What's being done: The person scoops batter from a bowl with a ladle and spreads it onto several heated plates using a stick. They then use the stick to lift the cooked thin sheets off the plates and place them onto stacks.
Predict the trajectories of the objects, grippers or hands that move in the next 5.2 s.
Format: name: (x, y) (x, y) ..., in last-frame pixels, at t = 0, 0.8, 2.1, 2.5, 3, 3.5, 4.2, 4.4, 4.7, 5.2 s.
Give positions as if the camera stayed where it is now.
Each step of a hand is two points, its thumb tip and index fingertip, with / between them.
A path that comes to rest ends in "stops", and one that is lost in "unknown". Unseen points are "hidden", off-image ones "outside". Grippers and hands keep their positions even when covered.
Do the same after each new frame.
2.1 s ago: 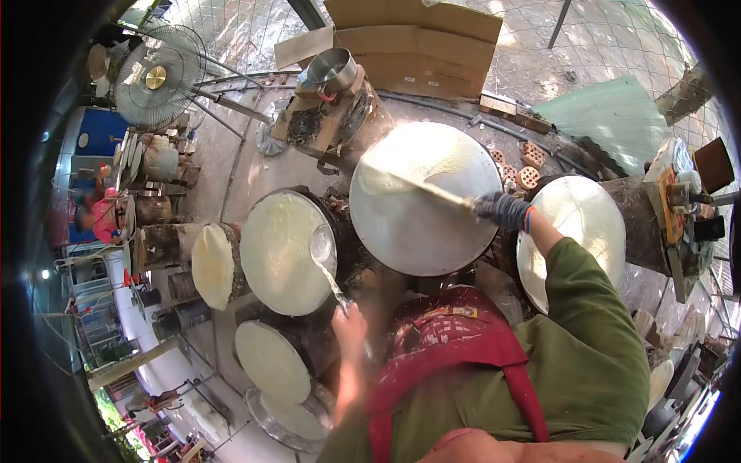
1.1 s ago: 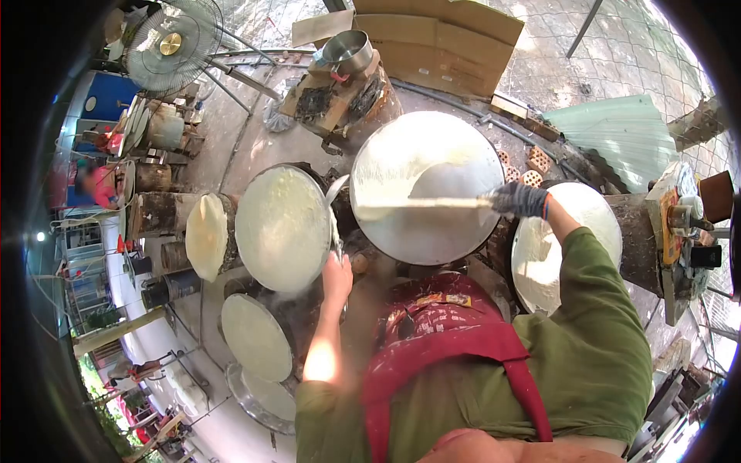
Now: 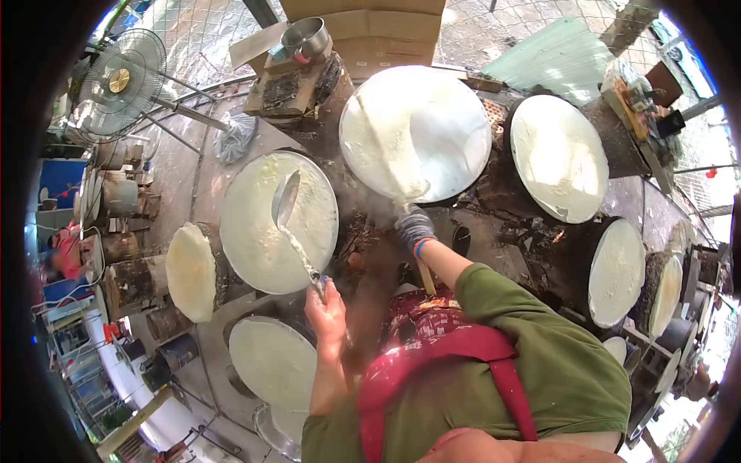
metal ladle: (301, 252) (341, 276) (383, 287) (411, 242) (413, 191) (413, 149) (392, 162) (363, 160) (458, 174) (640, 265)
long wooden stick: (399, 194) (435, 199) (451, 72) (475, 161) (492, 141) (455, 179) (432, 187) (433, 178) (560, 238) (618, 352)
left hand: (330, 282)/(333, 287) (372, 296)/(375, 298) (412, 305)/(415, 305) (436, 266)/(440, 269) (432, 208)/(435, 216) (424, 158)/(427, 164) (387, 162)/(390, 165) (348, 183)/(366, 187) (434, 182)/(454, 195) (632, 266)/(637, 280)
right hand: (399, 206)/(405, 211) (466, 209)/(469, 209) (465, 89)/(467, 86) (492, 185)/(488, 194) (499, 171)/(495, 165) (473, 198)/(467, 206) (450, 217)/(446, 225) (449, 226)/(451, 222) (545, 273)/(547, 269) (610, 368)/(605, 354)

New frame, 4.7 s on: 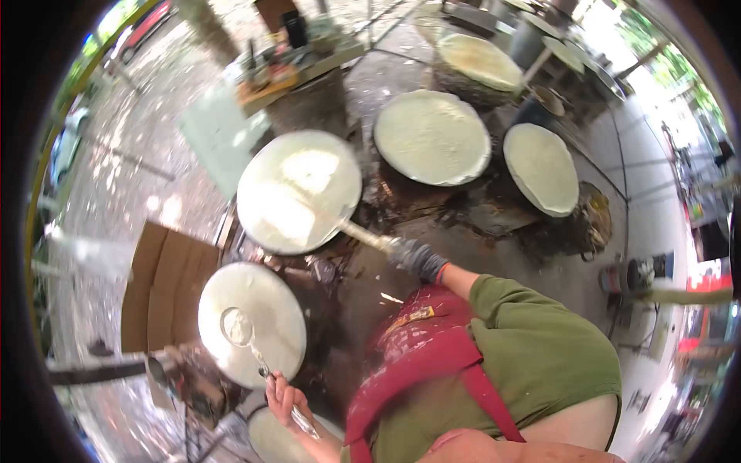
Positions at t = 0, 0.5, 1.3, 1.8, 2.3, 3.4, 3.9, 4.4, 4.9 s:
metal ladle: (262, 365) (386, 165) (384, 129) (451, 118) (533, 142) (489, 212) (511, 285) (548, 367) (537, 455)
long wooden stick: (359, 233) (515, 154) (450, 69) (587, 116) (568, 129) (560, 37) (484, 67) (513, 215) (501, 395)
thin round cooked sheet: (432, 138) (432, 138) (442, 131) (538, 149) (533, 174) (549, 92) (480, 57) stops
left hand: (264, 383)/(275, 374) (378, 187)/(398, 179) (376, 142)/(393, 138) (444, 129)/(458, 129) (536, 153)/(543, 153) (496, 232)/(504, 224) (519, 297)/(523, 283) (560, 371)/(566, 364) (542, 448)/(544, 444)
right hand: (389, 259)/(388, 252) (530, 169)/(513, 171) (470, 91)/(468, 81) (586, 137)/(585, 134) (571, 154)/(575, 146) (570, 52)/(563, 36) (501, 69)/(493, 61) (503, 95)/(499, 84) (537, 364)/(524, 365)

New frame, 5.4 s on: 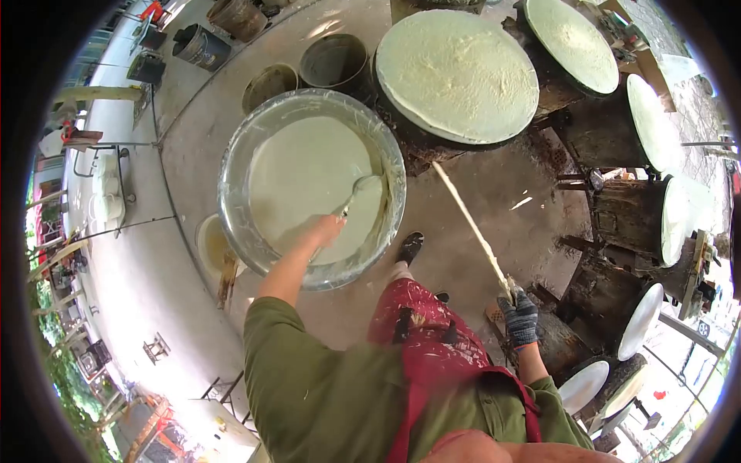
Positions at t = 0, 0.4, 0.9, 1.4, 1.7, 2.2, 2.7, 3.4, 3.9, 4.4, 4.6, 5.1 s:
metal ladle: (347, 205) (369, 279) (254, 354) (536, 269) (637, 317) (661, 359) (652, 334) (680, 289) (679, 285) stops
long wooden stick: (480, 237) (423, 309) (509, 306) (583, 297) (598, 358) (617, 382) (625, 352) (628, 350) (645, 337) stops
left hand: (344, 225)/(336, 233) (364, 293)/(376, 303) (246, 364)/(272, 368) (508, 291)/(504, 314) (632, 313)/(625, 329) (662, 356)/(656, 362) (648, 335)/(649, 329) (675, 287)/(673, 284) (674, 288)/(672, 289) stops
right hand: (501, 301)/(511, 282) (450, 348)/(451, 333) (504, 366)/(510, 350) (550, 349)/(561, 337) (567, 384)/(574, 381) (599, 387)/(599, 391) (622, 347)/(616, 349) (625, 349)/(620, 347) (638, 344)/(634, 340) (630, 351)/(631, 350) (629, 351)/(627, 350) (636, 355)/(634, 352)

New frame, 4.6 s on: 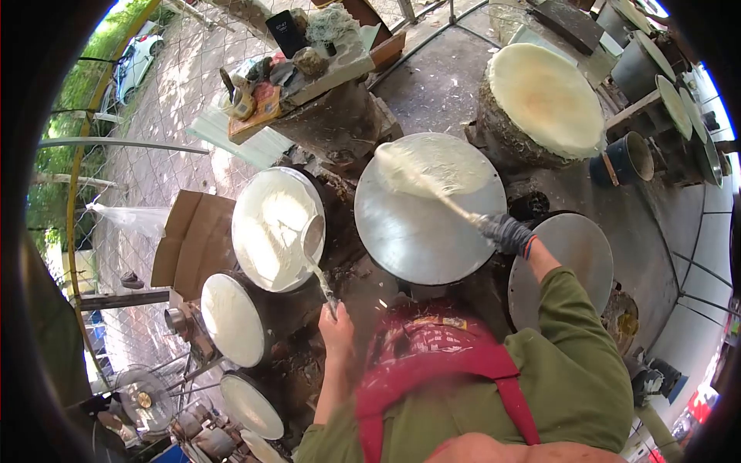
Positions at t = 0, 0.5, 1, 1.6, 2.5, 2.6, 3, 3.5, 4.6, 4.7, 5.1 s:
metal ladle: (323, 280) (322, 287) (343, 223) (374, 290) (270, 301) (279, 304) (321, 323) (343, 321) (443, 211) (432, 228) (409, 245)
long wooden stick: (449, 204) (440, 217) (464, 189) (466, 269) (416, 275) (443, 272) (470, 266) (481, 215) (483, 266) (462, 265) (437, 263)
left hand: (341, 305)/(343, 305) (341, 311)/(343, 314) (346, 244)/(340, 244) (356, 318)/(351, 312) (283, 327)/(284, 330) (293, 331)/(293, 334) (339, 351)/(337, 354) (356, 347)/(358, 351) (444, 226)/(441, 232) (430, 242)/(429, 249) (411, 245)/(415, 250)
right hand: (483, 233)/(483, 228) (485, 226)/(482, 226) (497, 211)/(492, 205) (467, 304)/(458, 297) (411, 296)/(421, 296) (440, 290)/(448, 290) (477, 295)/(481, 294) (496, 247)/(508, 234) (472, 303)/(473, 297) (445, 315)/(459, 295) (423, 307)/(430, 288)

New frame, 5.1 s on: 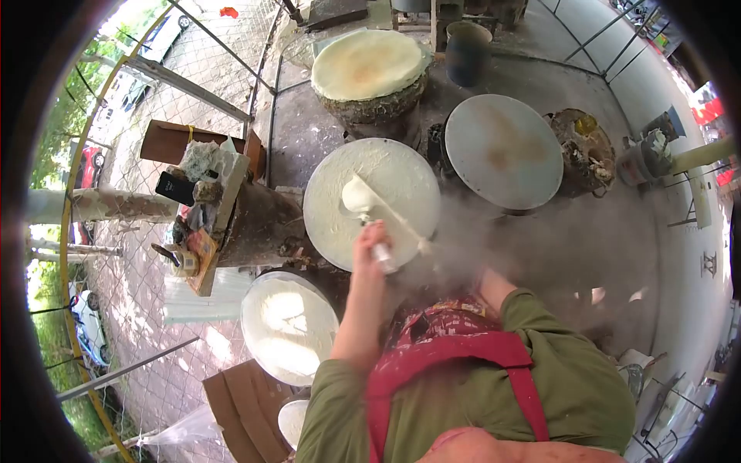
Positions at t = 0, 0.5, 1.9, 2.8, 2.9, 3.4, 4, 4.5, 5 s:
metal ladle: (368, 226) (454, 134) (462, 202) (521, 222) (523, 224) (524, 231) (509, 238) (502, 198) (553, 218)
long wooden stick: (405, 225) (517, 177) (528, 140) (530, 115) (526, 131) (528, 142) (499, 127) (514, 145) (564, 167)
left hand: (371, 225)/(376, 224) (451, 150)/(463, 158) (483, 222)/(483, 226) (545, 230)/(544, 232) (545, 229)/(544, 231) (546, 236)/(547, 238) (530, 243)/(532, 248) (519, 218)/(513, 222) (566, 245)/(560, 250)
right hand: (431, 263)/(421, 246) (529, 200)/(522, 200) (550, 163)/(546, 163) (550, 122)/(545, 126) (551, 138)/(545, 141) (557, 139)/(551, 142) (533, 127)/(524, 125) (547, 134)/(536, 135) (578, 183)/(568, 187)

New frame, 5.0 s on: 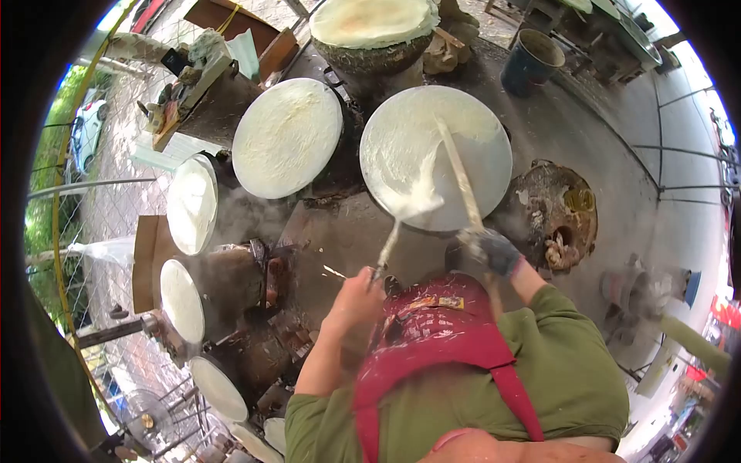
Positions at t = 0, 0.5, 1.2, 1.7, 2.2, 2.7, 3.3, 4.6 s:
metal ladle: (389, 245) (272, 294) (328, 303) (367, 302) (370, 306) (388, 282) (413, 202) (389, 230)
long wooden stick: (471, 208) (441, 224) (467, 224) (505, 186) (488, 130) (507, 203) (501, 183) (497, 190)
left hand: (378, 280)/(372, 280) (291, 318)/(291, 321) (349, 324)/(353, 328) (391, 324)/(391, 329) (393, 324)/(395, 329) (410, 302)/(413, 306) (424, 222)/(424, 230) (384, 253)/(398, 257)
right hand: (474, 237)/(463, 233) (435, 231)/(429, 239) (477, 243)/(481, 241) (516, 205)/(520, 204) (514, 152)/(516, 144) (515, 229)/(513, 231) (516, 207)/(510, 210) (508, 227)/(506, 226)

